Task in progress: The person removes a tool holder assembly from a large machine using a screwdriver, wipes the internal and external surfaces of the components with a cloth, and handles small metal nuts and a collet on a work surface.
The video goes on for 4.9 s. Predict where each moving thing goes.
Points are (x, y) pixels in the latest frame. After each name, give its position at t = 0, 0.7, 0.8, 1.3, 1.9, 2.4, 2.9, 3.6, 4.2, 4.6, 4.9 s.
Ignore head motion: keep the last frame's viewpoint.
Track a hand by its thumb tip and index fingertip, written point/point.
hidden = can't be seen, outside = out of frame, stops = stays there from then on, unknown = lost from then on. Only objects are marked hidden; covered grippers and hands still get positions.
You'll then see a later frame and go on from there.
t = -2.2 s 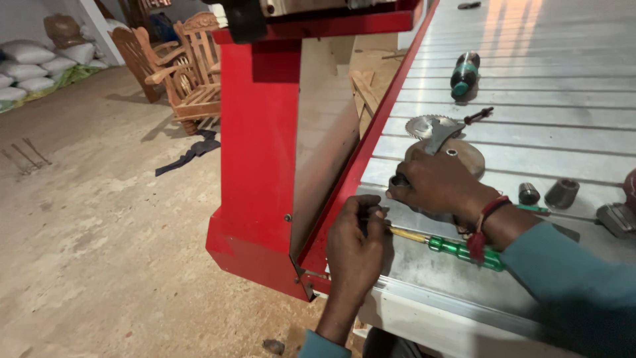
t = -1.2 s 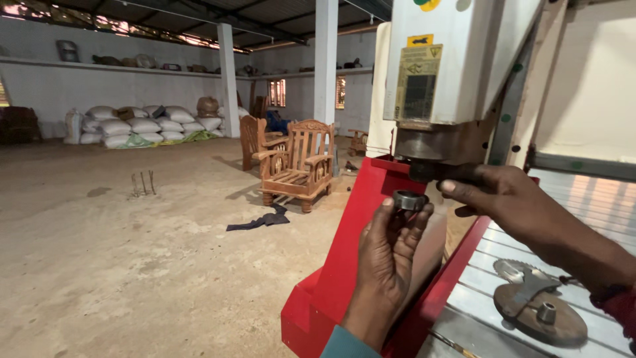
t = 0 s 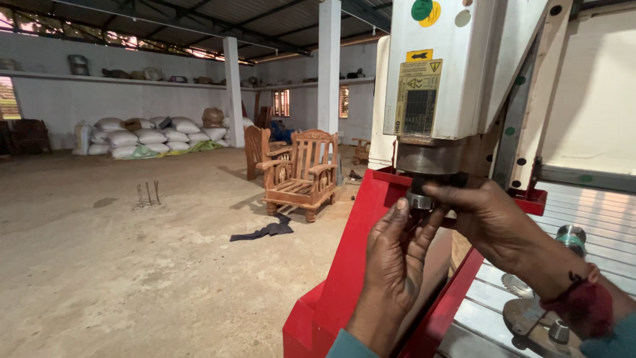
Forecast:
left hand: (402, 200)/(414, 202) (395, 200)/(410, 202) (395, 201)/(409, 200) (400, 200)/(416, 197) (413, 184)/(414, 182) (413, 185)/(421, 182) (408, 186)/(416, 184) (412, 184)/(419, 183) stops
right hand: (437, 189)/(427, 190) (437, 184)/(421, 183) (432, 184)/(419, 184) (423, 195)/(421, 192) (425, 210)/(429, 194) (451, 213)/(428, 206) (436, 218)/(434, 204) (430, 220)/(430, 201) (448, 202)/(413, 198) (453, 200)/(412, 197) (438, 204)/(423, 194)

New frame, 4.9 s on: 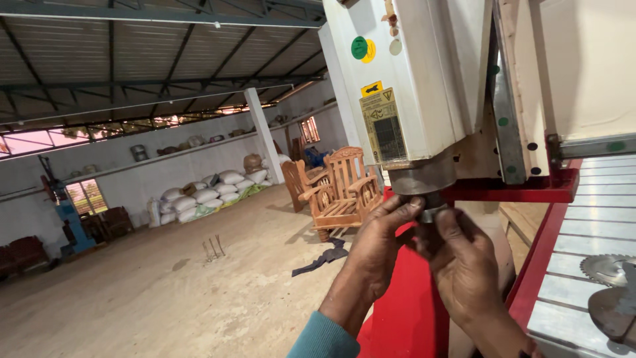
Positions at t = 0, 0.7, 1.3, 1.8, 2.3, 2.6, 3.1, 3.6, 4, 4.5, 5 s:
left hand: (415, 203)/(426, 199) (417, 204)/(427, 205) (414, 207)/(420, 207) (419, 206)/(426, 204) (400, 204)/(421, 198) (406, 218)/(432, 212) (422, 220)/(433, 216) (437, 227)/(439, 224) (448, 221)/(423, 211) (447, 209)/(421, 203) (444, 209)/(426, 201)
right hand: (453, 216)/(436, 209) (452, 201)/(420, 203) (445, 199)/(421, 224) (462, 202)/(421, 219) (458, 201)/(420, 233) (516, 251)/(497, 280) (548, 287)/(539, 314) (552, 294)/(543, 318) (548, 297)/(546, 317) (450, 209)/(445, 203) (438, 191)/(430, 185)

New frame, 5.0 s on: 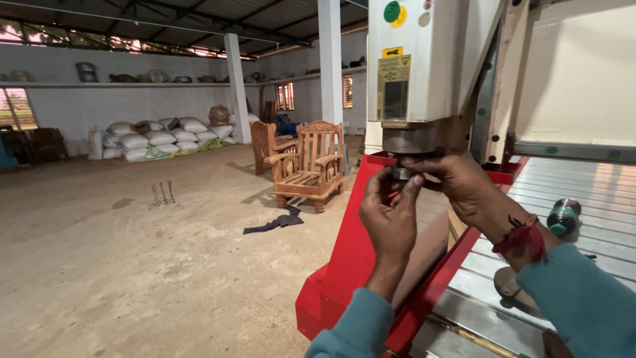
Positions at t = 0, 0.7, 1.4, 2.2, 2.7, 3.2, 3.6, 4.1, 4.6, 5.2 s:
left hand: (417, 177)/(403, 168) (412, 179)/(408, 169) (379, 163)/(416, 162) (379, 171)/(418, 182) (387, 176)/(426, 178) (385, 180)/(427, 183) (378, 174)/(424, 184) (391, 185)/(405, 185) (385, 181)/(415, 183) (382, 180)/(423, 185)
right hand: (414, 163)/(407, 158) (413, 164)/(405, 159) (413, 166)/(407, 167) (418, 165)/(415, 172) (417, 171)/(412, 180) (438, 192)/(420, 186) (403, 166)/(407, 159) (400, 172)/(403, 158) (400, 170)/(403, 159) (399, 169)/(399, 162)

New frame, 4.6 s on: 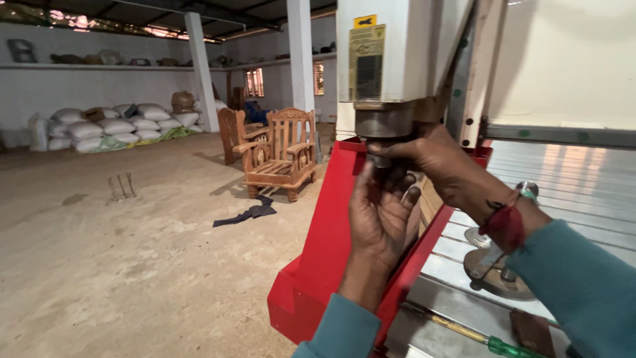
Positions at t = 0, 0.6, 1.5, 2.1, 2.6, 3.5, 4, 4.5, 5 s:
dark metal collet nut: (380, 161) (377, 161) (383, 166) (376, 166) (378, 165) (380, 164) (381, 166) (410, 259) (446, 308)
left hand: (360, 165)/(391, 166) (357, 164)/(400, 168) (360, 165)/(387, 164) (353, 172)/(384, 168) (360, 159)/(392, 162) (351, 168)/(381, 162) (357, 163)/(376, 162) (378, 234)/(408, 237) (443, 278)/(459, 294)
right hand: (376, 153)/(379, 141) (375, 152)/(375, 144) (378, 155)/(379, 153) (376, 156)/(378, 150) (375, 154)/(378, 153) (376, 153)/(377, 151) (379, 153)/(375, 141) (377, 152)/(376, 141) (507, 340)/(514, 326)

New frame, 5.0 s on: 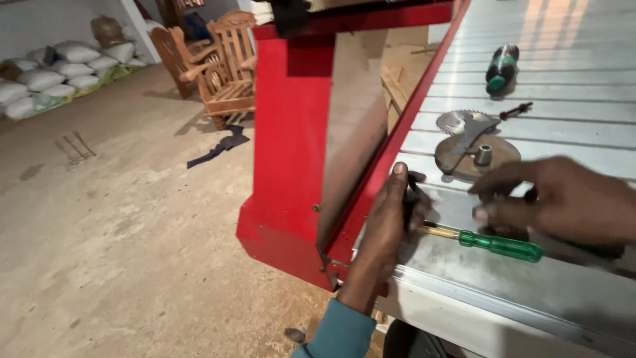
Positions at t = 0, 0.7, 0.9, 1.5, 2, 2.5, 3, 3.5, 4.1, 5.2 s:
dark metal collet nut: (409, 199) (405, 185) (400, 181) (407, 216) (555, 222) (403, 211) (311, 245) (315, 272) (270, 295) (268, 300)
green-handled screwdriver: (465, 238) (530, 174) (534, 174) (509, 177) stops
dark olive cloth: hidden hidden outside outside outside (596, 307) (400, 248) (417, 229) (416, 184) (394, 222)
left hand: (401, 169)/(424, 181) (423, 198)/(409, 171) (419, 193)/(403, 166) (408, 199)/(408, 188) (590, 224)/(574, 221) (404, 193)/(416, 186) (289, 242)/(310, 226) (295, 268)/(309, 250) (254, 299)/(263, 280) (256, 299)/(261, 284)
right hand: (476, 216)/(485, 198) (541, 197)/(548, 195) (550, 187)/(554, 178) outside outside (595, 347)/(601, 269) (375, 263)/(372, 206) (432, 226)/(429, 185) (373, 187)/(381, 178) (361, 241)/(374, 230)

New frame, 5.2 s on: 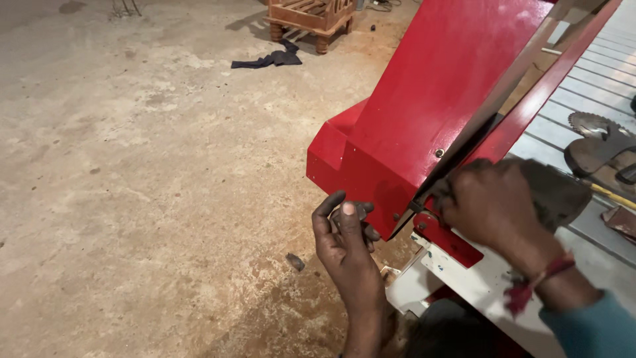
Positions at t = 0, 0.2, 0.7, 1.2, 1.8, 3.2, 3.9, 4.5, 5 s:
dark metal collet nut: (354, 213) (352, 217) (359, 226) (381, 241) (392, 250) (456, 224) (577, 224) (564, 228) (564, 228)
dark olive cloth: (527, 194) (460, 220) (502, 236) (544, 261) (575, 288) (550, 238) outside outside outside
left hand: (348, 205)/(346, 195) (350, 207)/(348, 196) (357, 217)/(356, 206) (384, 232)/(382, 219) (402, 244)/(400, 228) (481, 234)/(456, 202) (591, 246)/(577, 208) outside outside
right hand: (446, 202)/(463, 198) (440, 211)/(434, 199) (475, 291)/(451, 249) (498, 304)/(483, 260) (568, 336)/(550, 290) (472, 244)/(463, 200) outside outside outside

